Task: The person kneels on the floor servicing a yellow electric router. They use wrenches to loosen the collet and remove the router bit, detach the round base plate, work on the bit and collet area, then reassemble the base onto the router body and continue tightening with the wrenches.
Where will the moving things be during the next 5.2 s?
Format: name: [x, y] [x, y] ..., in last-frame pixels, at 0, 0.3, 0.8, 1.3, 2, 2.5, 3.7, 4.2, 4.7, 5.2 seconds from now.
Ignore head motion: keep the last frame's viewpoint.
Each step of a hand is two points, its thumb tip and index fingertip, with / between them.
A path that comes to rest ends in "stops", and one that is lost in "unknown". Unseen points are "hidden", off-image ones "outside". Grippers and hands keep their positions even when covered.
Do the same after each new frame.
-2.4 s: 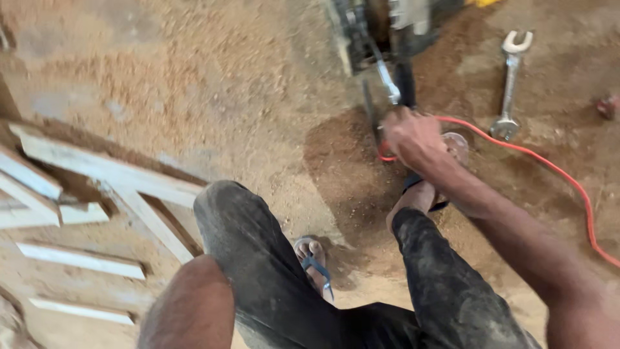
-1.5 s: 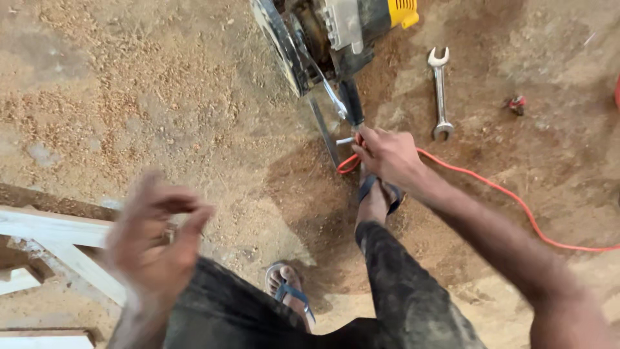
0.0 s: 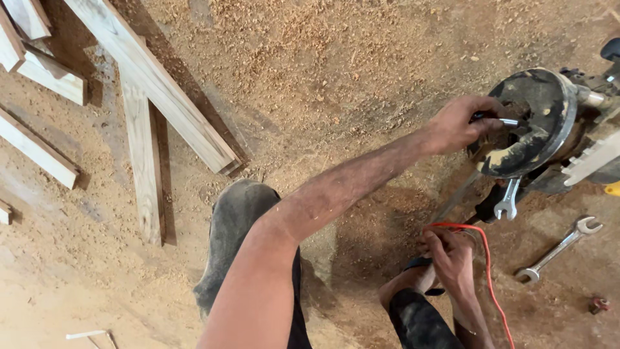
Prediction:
router bit with steel shank: [502, 121] [499, 121] [504, 123] hidden hidden [481, 120] hidden [448, 115] [456, 127] [465, 139]
left hand: [504, 124]/[511, 114] [502, 125]/[510, 120] [493, 123]/[501, 107] [483, 126]/[494, 114] [496, 125]/[504, 116] [486, 132]/[491, 116] [460, 118]/[453, 124] [455, 125]/[450, 113] [437, 134]/[433, 118] [470, 158]/[472, 140]
right hand: [431, 233]/[426, 230] [434, 235]/[428, 233] [432, 233]/[425, 232] [428, 232]/[423, 232] [428, 227]/[423, 226] [422, 221]/[415, 223] [412, 223]/[405, 225] [409, 220]/[407, 215] [405, 227]/[402, 223] [434, 241]/[427, 239]

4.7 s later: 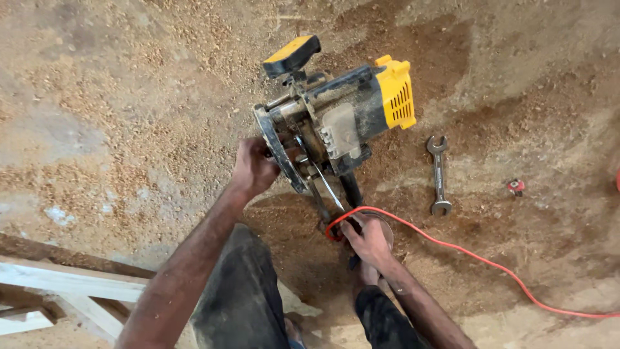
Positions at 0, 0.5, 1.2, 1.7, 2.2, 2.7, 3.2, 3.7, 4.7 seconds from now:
large open-end wrench: [439, 175] [439, 175] [439, 175] [439, 175] [439, 175] [439, 175] [439, 175] [438, 175] [373, 165]
router bit with steel shank: [296, 141] [310, 144] [296, 154] [299, 149] [284, 161] [284, 161] [281, 164] [278, 160] [269, 151]
left hand: [291, 154]/[284, 140] [323, 156]/[318, 138] [307, 155]/[304, 152] [308, 163]/[301, 143] [259, 196]/[257, 186] [280, 181]/[269, 156] [302, 161]/[302, 142] [290, 158]/[291, 145] [224, 196]/[224, 184]
right hand: [344, 226]/[344, 222] [375, 219]/[372, 219] [388, 201]/[384, 196] [401, 191]/[398, 187] [402, 181]/[408, 182] [402, 178]/[409, 188] [398, 180]/[404, 184] [422, 188]/[427, 185] [370, 166]/[358, 149]

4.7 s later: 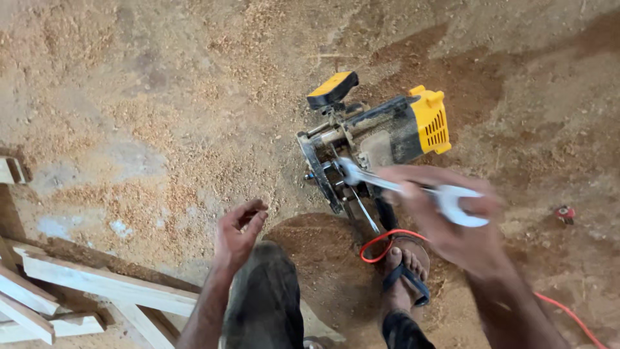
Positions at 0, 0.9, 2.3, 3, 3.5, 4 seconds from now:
large open-end wrench: [412, 189] [351, 214] [349, 214] [370, 306] [336, 187] [333, 176]
small open-end wrench: [363, 208] hidden hidden hidden [348, 195] [359, 202]
left hand: [262, 215]/[261, 204] [361, 220]/[364, 179] [371, 247]/[373, 229] [362, 328]/[364, 323] [328, 161]/[332, 159] [317, 139]/[320, 153]
right hand: [406, 189]/[394, 173] [334, 217]/[335, 185] [320, 61]/[312, 72] [333, 164]/[343, 169] [350, 212]/[356, 205] [359, 198]/[360, 197]

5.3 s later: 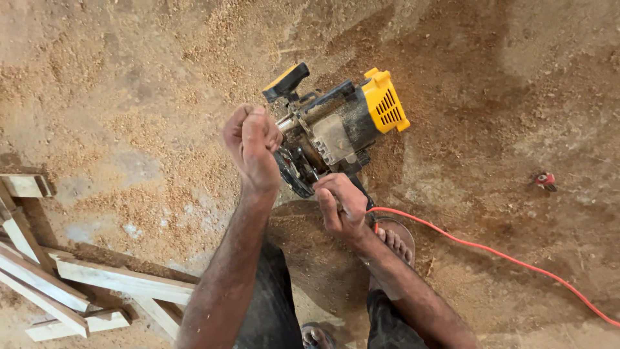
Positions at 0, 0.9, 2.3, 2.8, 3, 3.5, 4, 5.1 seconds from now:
large open-end wrench: [276, 153] [269, 125] [264, 105] [169, 110] [317, 200] [480, 135] [473, 133] [473, 133]
small open-end wrench: [317, 178] [292, 145] [254, 112] [374, 146] [437, 163] [484, 178] [508, 185] [508, 185]
router bit with steel shank: [277, 156] [277, 156] [277, 156] [277, 156] [277, 156] [277, 156] [277, 156] [294, 160]
left hand: [256, 115]/[262, 138] [235, 44]/[242, 68] [243, 0]/[259, 19] outside/[153, 59] [261, 95]/[291, 131] [270, 170]/[265, 156] [307, 171]/[297, 151] [314, 183]/[306, 158]
right hand: [322, 188]/[321, 192] [316, 155]/[304, 168] outside/[251, 14] [322, 8]/outside [365, 175]/[374, 169] [487, 155]/[504, 154] [415, 155]/[419, 151] [437, 128]/[443, 139]

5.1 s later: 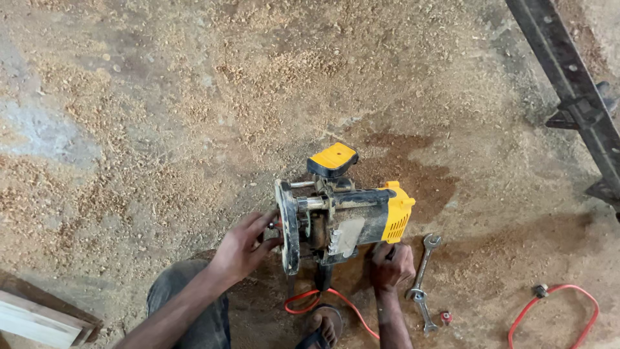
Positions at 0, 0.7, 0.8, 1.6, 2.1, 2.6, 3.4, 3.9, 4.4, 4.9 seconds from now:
left hand: [274, 242]/[276, 212] [278, 240]/[280, 241] [279, 241]/[281, 242] [284, 238]/[284, 249] [279, 250]/[282, 255] [263, 278]/[259, 282] [264, 275]/[262, 272] [267, 277]/[266, 271] [280, 276]/[268, 252] [266, 274]/[259, 261]
right hand: [392, 237]/[392, 249] [391, 240]/[392, 250] [392, 239]/[393, 252] [392, 242]/[392, 254] [392, 241]/[393, 255] [390, 242]/[393, 253] [390, 241]/[393, 254] [388, 240]/[393, 252] [385, 235]/[389, 245] [308, 241]/[324, 221]

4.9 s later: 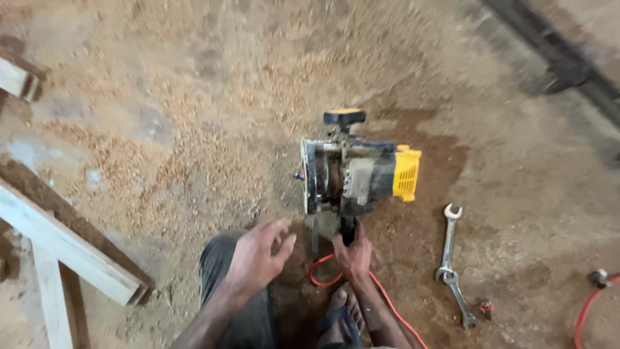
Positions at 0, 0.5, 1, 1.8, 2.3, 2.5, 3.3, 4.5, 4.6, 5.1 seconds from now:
large open-end wrench: [449, 242] [449, 242] [446, 241] [453, 239] [405, 262] [381, 286] [350, 247] [366, 225] [345, 242] [355, 243]
left hand: [293, 239]/[287, 229] [335, 202]/[339, 213] [330, 196]/[327, 208] [299, 240]/[298, 239] [355, 273]/[361, 260] [348, 269]/[347, 268] [334, 234]/[318, 211] [340, 236]/[324, 209] [339, 239]/[324, 209] [333, 232]/[322, 206]
right hand: [335, 230]/[350, 214] [385, 238]/[391, 230] [434, 255]/[450, 254] [435, 232]/[446, 236] [390, 260]/[384, 254] [386, 289]/[375, 272] [357, 265]/[355, 264] [383, 235]/[394, 252] [367, 254]/[371, 247] [360, 262]/[362, 255]

